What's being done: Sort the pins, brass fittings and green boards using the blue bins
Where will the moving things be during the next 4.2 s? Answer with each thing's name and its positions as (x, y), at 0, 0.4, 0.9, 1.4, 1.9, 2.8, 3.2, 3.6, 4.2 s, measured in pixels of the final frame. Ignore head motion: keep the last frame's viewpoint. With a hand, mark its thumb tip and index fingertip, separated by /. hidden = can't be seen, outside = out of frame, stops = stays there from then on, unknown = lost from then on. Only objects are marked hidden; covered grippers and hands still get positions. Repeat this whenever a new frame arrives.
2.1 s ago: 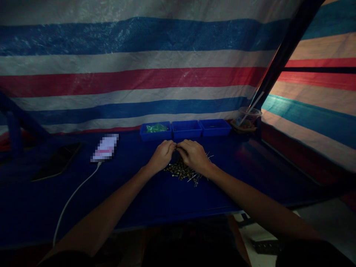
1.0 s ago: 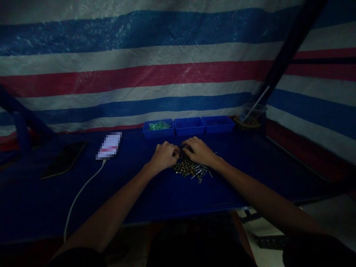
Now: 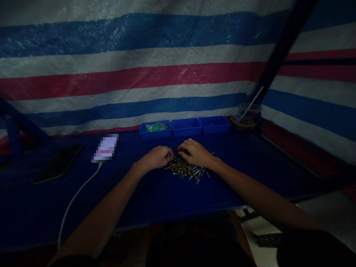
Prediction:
brass fitting: hidden (174, 147) (194, 125) hidden hidden hidden hidden hidden hidden
left hand: (171, 158)/(173, 159) (173, 146)/(173, 152) (169, 157)/(171, 156) (170, 152)/(169, 154) (174, 144)/(172, 153) (175, 154)/(175, 155) (175, 138)/(178, 143) (176, 138)/(179, 141) (178, 141)/(178, 150)
right hand: (179, 153)/(178, 152) (178, 152)/(177, 149) (197, 126)/(194, 128) (189, 132)/(190, 130) (177, 149)/(177, 149) (191, 135)/(194, 136) (184, 143)/(184, 145) (182, 146)/(182, 147) (185, 144)/(182, 140)

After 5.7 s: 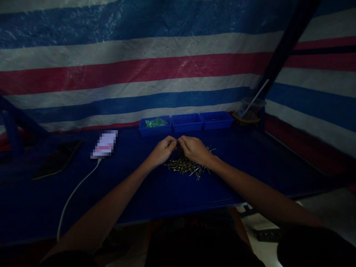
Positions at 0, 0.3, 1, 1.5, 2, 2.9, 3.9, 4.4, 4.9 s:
silver pin: hidden hidden hidden hidden hidden hidden (178, 138) (189, 120) (203, 114)
left hand: (177, 141)/(176, 145) (177, 141)/(177, 146) (176, 140)/(177, 143) (175, 140)/(175, 143) (172, 137)/(173, 142) (178, 143)/(180, 140) (175, 133)/(174, 143) (175, 138)/(180, 138) (179, 144)/(179, 145)
right hand: (178, 141)/(180, 147) (179, 140)/(180, 148) (179, 139)/(179, 145) (178, 140)/(177, 144) (177, 143)/(174, 140) (219, 90)/(215, 87) (183, 139)/(183, 134) (192, 123)/(194, 129) (208, 114)/(207, 119)

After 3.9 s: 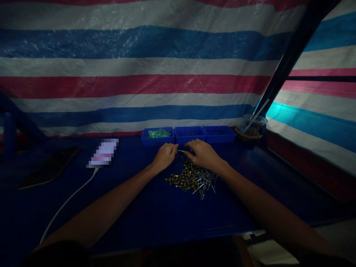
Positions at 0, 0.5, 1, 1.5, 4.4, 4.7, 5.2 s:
silver pin: (181, 151) (193, 134) (207, 128) (207, 127) hidden hidden hidden
left hand: (178, 146)/(176, 156) (178, 151)/(182, 151) (181, 157)/(181, 158) (181, 156)/(180, 158) (179, 154)/(178, 159) (179, 149)/(178, 158) (181, 152)/(179, 162)
right hand: (187, 152)/(186, 147) (196, 136)/(198, 143) (212, 129)/(211, 133) (212, 130)/(210, 133) unknown

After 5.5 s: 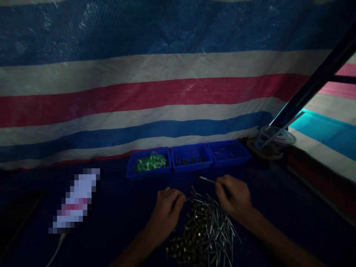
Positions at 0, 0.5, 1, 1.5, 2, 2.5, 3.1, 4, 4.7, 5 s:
left hand: (184, 195)/(185, 204) (166, 236)/(179, 232) (181, 209)/(180, 209) (179, 216)/(181, 212) (163, 230)/(167, 232) (184, 218)/(183, 230) (180, 204)/(184, 200) (186, 198)/(185, 206) (188, 190)/(189, 190) (186, 188)/(186, 195)
right hand: (218, 182)/(215, 185) (226, 166)/(228, 156) (196, 209)/(194, 197) (248, 196)/(241, 195) (204, 189)/(204, 173) (191, 222)/(186, 214) (206, 168)/(210, 165) (192, 208)/(191, 205) (197, 181)/(196, 174) (193, 195)/(193, 194)

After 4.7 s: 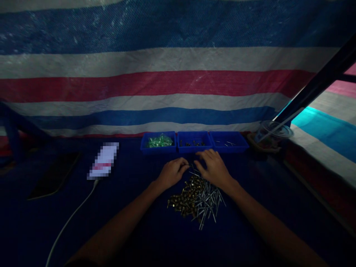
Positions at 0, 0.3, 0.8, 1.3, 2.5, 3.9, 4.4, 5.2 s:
brass fitting: hidden (188, 167) (223, 126) hidden hidden hidden hidden hidden
silver pin: hidden hidden hidden (190, 168) (206, 157) hidden hidden hidden
left hand: (188, 166)/(188, 166) (186, 164)/(186, 169) (188, 173)/(189, 172) (186, 164)/(187, 169) (186, 175)/(190, 177) (185, 175)/(186, 175) (185, 174)/(187, 172) (184, 167)/(185, 173)
right hand: (195, 159)/(195, 154) (191, 168)/(191, 169) (221, 131)/(218, 132) (196, 170)/(196, 173) (215, 158)/(214, 159) (195, 172)/(192, 168) (193, 171)/(191, 171) (190, 170)/(189, 172)

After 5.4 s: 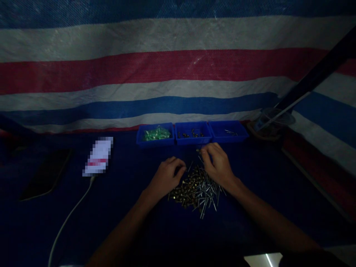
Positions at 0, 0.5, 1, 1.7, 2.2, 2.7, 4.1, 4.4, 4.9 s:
brass fitting: hidden (184, 162) (227, 138) hidden hidden hidden hidden hidden hidden
left hand: (185, 168)/(186, 169) (181, 161)/(183, 163) (189, 175)/(186, 173) (186, 173)/(186, 173) (184, 167)/(186, 167) (179, 169)/(180, 169) (180, 169)/(178, 176) (183, 166)/(178, 177) (182, 175)/(183, 176)
right hand: (204, 151)/(200, 156) (188, 160)/(187, 152) (226, 143)/(221, 140) (198, 163)/(196, 159) (207, 160)/(203, 162) (202, 151)/(202, 144) (184, 177)/(184, 170) (187, 173)/(187, 173) (204, 144)/(206, 140)

